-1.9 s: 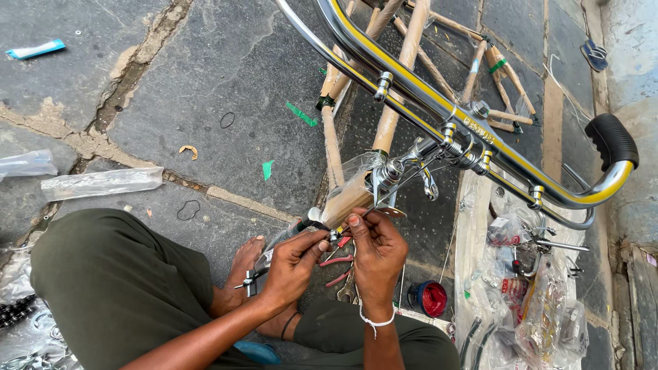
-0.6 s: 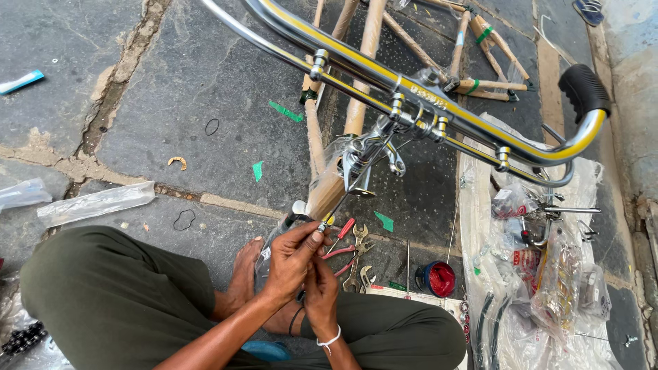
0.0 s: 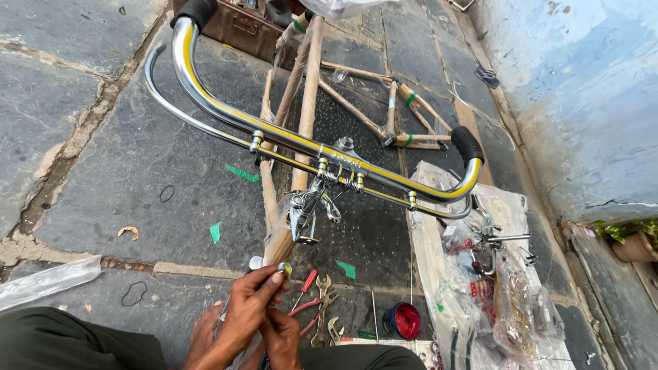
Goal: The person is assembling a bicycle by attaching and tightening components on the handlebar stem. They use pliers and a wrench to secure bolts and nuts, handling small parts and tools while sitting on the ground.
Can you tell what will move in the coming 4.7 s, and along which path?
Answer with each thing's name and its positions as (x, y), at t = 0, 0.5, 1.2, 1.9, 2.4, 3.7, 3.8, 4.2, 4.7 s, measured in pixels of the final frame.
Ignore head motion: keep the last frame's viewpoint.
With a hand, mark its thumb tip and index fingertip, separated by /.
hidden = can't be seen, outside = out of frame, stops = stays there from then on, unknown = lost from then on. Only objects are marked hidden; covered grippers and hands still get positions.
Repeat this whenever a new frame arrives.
chrome bicycle handlebar and fork assembly: (344, 161) (344, 161) (359, 166) (365, 166) (362, 162) (354, 161) stops
small silver clamp bolt with nut: (282, 268) (285, 277) (287, 279) (295, 282) (287, 263) (297, 250) (296, 251) (303, 256) (302, 252)
left hand: (278, 280)/(285, 274) (283, 287)/(291, 283) (286, 293)/(286, 282) (290, 290)/(290, 293) (283, 272)/(291, 273) (294, 260)/(303, 243) stops
right hand: (261, 316)/(257, 311) (272, 323)/(271, 327) (266, 333)/(261, 338) (271, 324)/(268, 335) (273, 303)/(272, 311) (317, 286)/(306, 282) (346, 274)/(331, 275) (300, 273)/(318, 267) (297, 253)/(306, 256)

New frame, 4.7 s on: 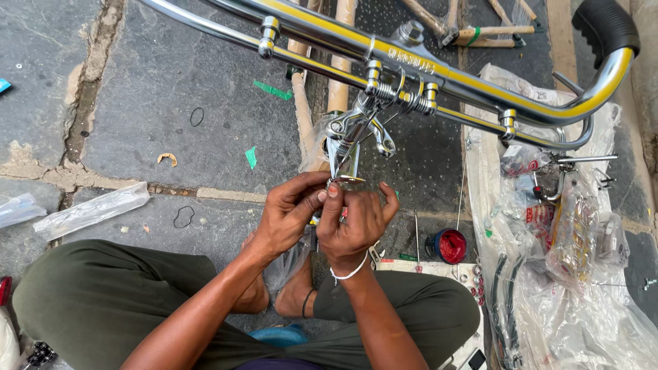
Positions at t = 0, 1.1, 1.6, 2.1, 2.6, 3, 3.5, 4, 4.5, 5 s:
pink-handled pliers: hidden (352, 218) (397, 275) (351, 267) (345, 255) (349, 264) (356, 263) (337, 258) (356, 260) (345, 266)
chrome bicycle handlebar and fork assembly: (408, 61) (414, 64) (434, 61) (441, 53) (443, 57) (441, 52) (446, 56) (442, 55) (440, 53) (436, 49)
right hand: (326, 186)/(337, 190) (353, 224)/(351, 226) (402, 336)/(401, 309) (334, 313)/(326, 264) (354, 320)/(331, 295) (340, 322)/(321, 267) (339, 309)/(336, 269) (347, 328)/(317, 281) (337, 290)/(331, 272) (350, 327)/(321, 274)

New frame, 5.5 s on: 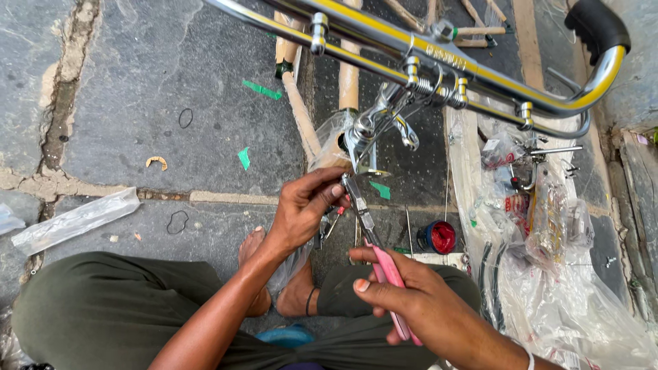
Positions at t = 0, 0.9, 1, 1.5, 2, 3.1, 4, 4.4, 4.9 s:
pink-handled pliers: (375, 252) (354, 238) (359, 245) (361, 240) (368, 245) (344, 265) (331, 263) (320, 267) (320, 267)
chrome bicycle handlebar and fork assembly: (442, 57) (423, 43) (427, 42) (438, 52) (429, 48) (418, 37) hidden hidden hidden
small silver clamp bolt with nut: (344, 178) (334, 172) (335, 171) (340, 175) (337, 174) (331, 166) hidden hidden hidden
left hand: (338, 189)/(346, 171) (330, 183)/(334, 167) (331, 182)/(335, 165) (336, 185)/(339, 168) (335, 184)/(336, 167) (328, 179)/(327, 165) outside outside outside
right hand: (356, 284)/(350, 254) (374, 287)/(333, 264) (364, 286)/(333, 262) (383, 291)/(345, 285) (367, 286)/(341, 261) (337, 272)/(332, 264) (325, 240)/(335, 241) (323, 245)/(329, 244) (314, 250)/(317, 248)

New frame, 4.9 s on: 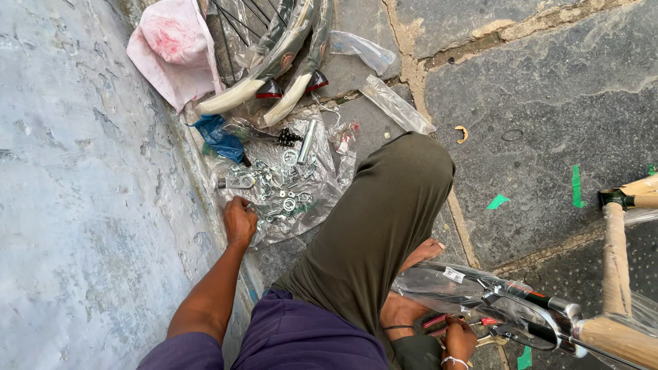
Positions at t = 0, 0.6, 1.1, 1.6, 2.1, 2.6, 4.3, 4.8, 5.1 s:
left hand: (251, 208)/(248, 202) (252, 182)/(250, 173) (259, 178)/(250, 174) (263, 178)/(257, 172) (261, 168)/(253, 167) (501, 365)/outside unknown
right hand: (449, 308)/(448, 308) (447, 310)/(446, 311) (447, 309)/(446, 311) (446, 308)/(446, 309) (458, 318)/(457, 326) outside outside outside outside

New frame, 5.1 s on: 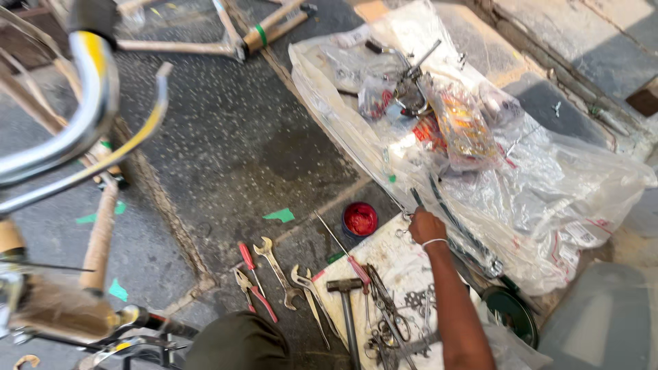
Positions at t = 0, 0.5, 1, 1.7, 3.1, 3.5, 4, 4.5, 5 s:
thin brake rod with pivot lever: (378, 185) (341, 151) (267, 224) (256, 240) (221, 237) stops
small silver clamp bolt with nut: hidden hidden hidden (196, 285) (219, 311) (213, 304) (201, 284) (182, 277) (181, 278)
right hand: (414, 219)/(417, 217) (324, 150)/(330, 158) (235, 243)/(240, 245) (263, 279)/(259, 276) (225, 323)/(227, 304) (219, 317)/(222, 298) (154, 259)/(156, 233) (116, 260)/(121, 253) (127, 265)/(131, 258)

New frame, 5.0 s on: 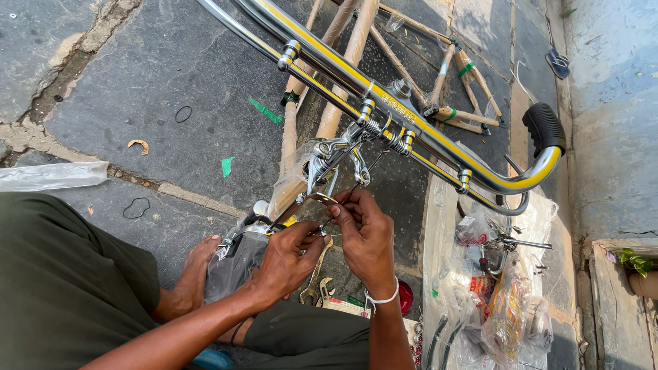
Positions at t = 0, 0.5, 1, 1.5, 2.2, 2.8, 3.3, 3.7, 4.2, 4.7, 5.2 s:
thin brake rod with pivot lever: (371, 230) (371, 230) (371, 230) (371, 230) (370, 225) (321, 204) (332, 201) (331, 205) (332, 206) (331, 210) (332, 211)
small silver clamp bolt with nut: (322, 231) (325, 237) (333, 218) (346, 208) (352, 217) (349, 224) (348, 225) (349, 225) (351, 224) stops
left hand: (324, 240)/(320, 227) (320, 241)/(322, 229) (327, 226)/(330, 218) (344, 216)/(338, 206) (320, 244)/(326, 258) (309, 220)/(324, 233) (317, 217)/(323, 231) (322, 222)/(328, 227) (325, 224)/(331, 230) (328, 224)/(327, 235) (332, 227)/(326, 243)
right hand: (335, 205)/(337, 201) (337, 208)/(340, 202) (347, 213)/(349, 207) (341, 235)/(332, 231) (345, 222)/(339, 220) (347, 230)/(340, 226) (348, 229)/(341, 227) (347, 230)/(341, 229) (348, 230)/(342, 228) (346, 231)/(340, 228) (347, 231)/(355, 222)

